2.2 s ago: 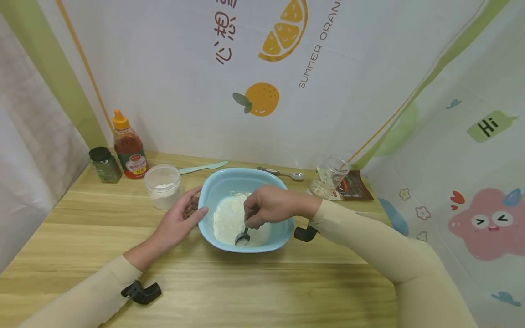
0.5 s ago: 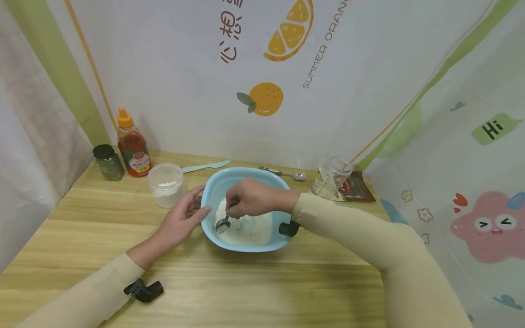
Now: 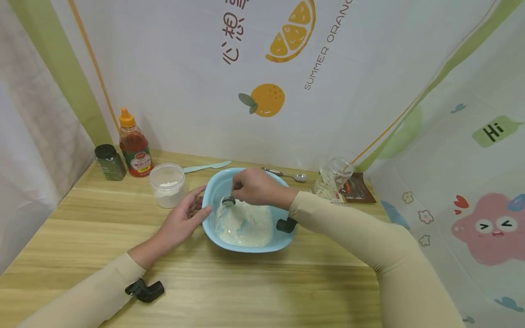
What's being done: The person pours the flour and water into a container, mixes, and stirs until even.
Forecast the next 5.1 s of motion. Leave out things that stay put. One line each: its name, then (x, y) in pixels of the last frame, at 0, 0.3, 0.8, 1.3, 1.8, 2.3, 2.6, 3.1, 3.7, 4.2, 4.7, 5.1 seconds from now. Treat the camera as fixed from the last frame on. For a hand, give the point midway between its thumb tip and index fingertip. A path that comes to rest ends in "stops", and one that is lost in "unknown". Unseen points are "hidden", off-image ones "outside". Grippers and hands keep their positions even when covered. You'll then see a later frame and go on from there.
small dark metal spoon: (230, 200) (224, 212) (227, 212) (241, 210) (246, 194) (254, 199) (256, 196) (262, 216) (257, 197) (248, 199) (266, 209) (255, 209)
right hand: (232, 197) (230, 211) (234, 205) (247, 204) (253, 190) (262, 198) (268, 195) (267, 209) (263, 194) (258, 199) (272, 208) (261, 201)

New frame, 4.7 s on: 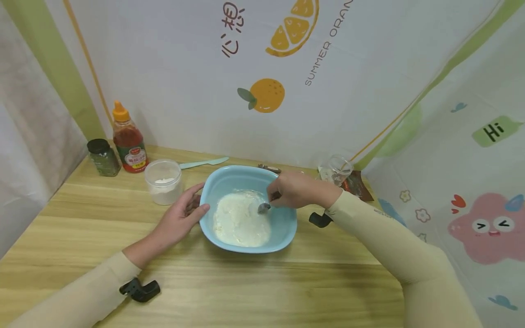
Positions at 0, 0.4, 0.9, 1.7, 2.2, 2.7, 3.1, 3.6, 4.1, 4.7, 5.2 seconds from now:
small dark metal spoon: (265, 207) (253, 207) (268, 223) (256, 227) (257, 228) (264, 233) (250, 217) (230, 233) (231, 234) (236, 206) (231, 195)
right hand: (271, 206) (260, 199) (272, 215) (264, 217) (265, 216) (268, 223) (258, 212) (237, 223) (238, 225) (242, 202) (238, 192)

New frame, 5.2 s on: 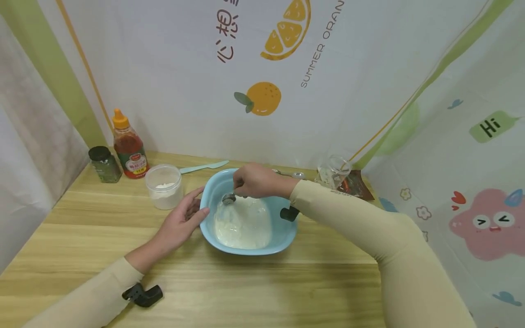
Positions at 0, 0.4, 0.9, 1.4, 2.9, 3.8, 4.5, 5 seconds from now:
small dark metal spoon: (230, 198) (238, 205) (243, 196) (249, 204) (264, 202) (266, 208) (263, 207) (250, 196)
right hand: (236, 194) (245, 201) (255, 192) (261, 200) (264, 197) (265, 202) (263, 198) (254, 192)

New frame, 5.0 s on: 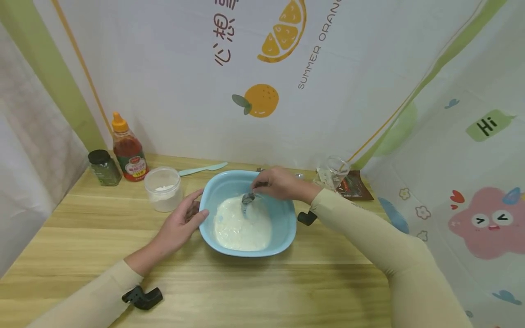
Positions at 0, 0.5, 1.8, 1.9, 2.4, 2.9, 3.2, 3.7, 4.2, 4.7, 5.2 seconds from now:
small dark metal spoon: (249, 198) (267, 212) (248, 234) (245, 230) (259, 231) (248, 212) (252, 238) (240, 213) (222, 226) (229, 232) (229, 199)
right hand: (253, 194) (269, 205) (248, 224) (247, 218) (257, 218) (251, 202) (249, 224) (240, 204) (222, 213) (227, 219) (228, 191)

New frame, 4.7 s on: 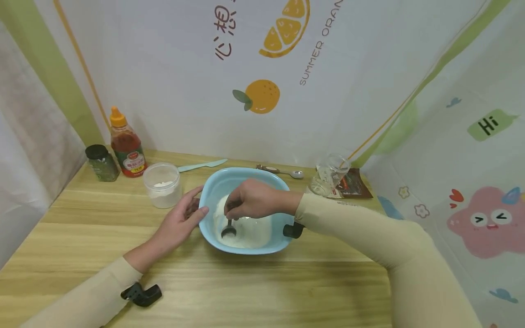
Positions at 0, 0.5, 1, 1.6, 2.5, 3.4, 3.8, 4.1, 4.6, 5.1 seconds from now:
small dark metal spoon: (229, 230) (228, 196) (222, 209) (246, 206) (236, 212) (237, 198) (259, 196) (269, 209) (253, 212) (249, 223)
right hand: (226, 216) (228, 188) (224, 201) (244, 199) (239, 204) (243, 197) (265, 196) (270, 209) (258, 207) (256, 213)

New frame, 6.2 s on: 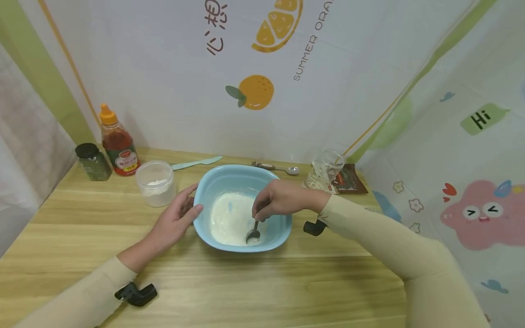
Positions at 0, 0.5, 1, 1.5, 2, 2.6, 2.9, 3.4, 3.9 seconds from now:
small dark metal spoon: (253, 233) (258, 225) (256, 214) (252, 213) (239, 220) (231, 225) (239, 205) (220, 221) (227, 230)
right hand: (254, 218) (257, 211) (255, 204) (253, 203) (244, 206) (234, 210) (241, 195) (222, 208) (227, 214)

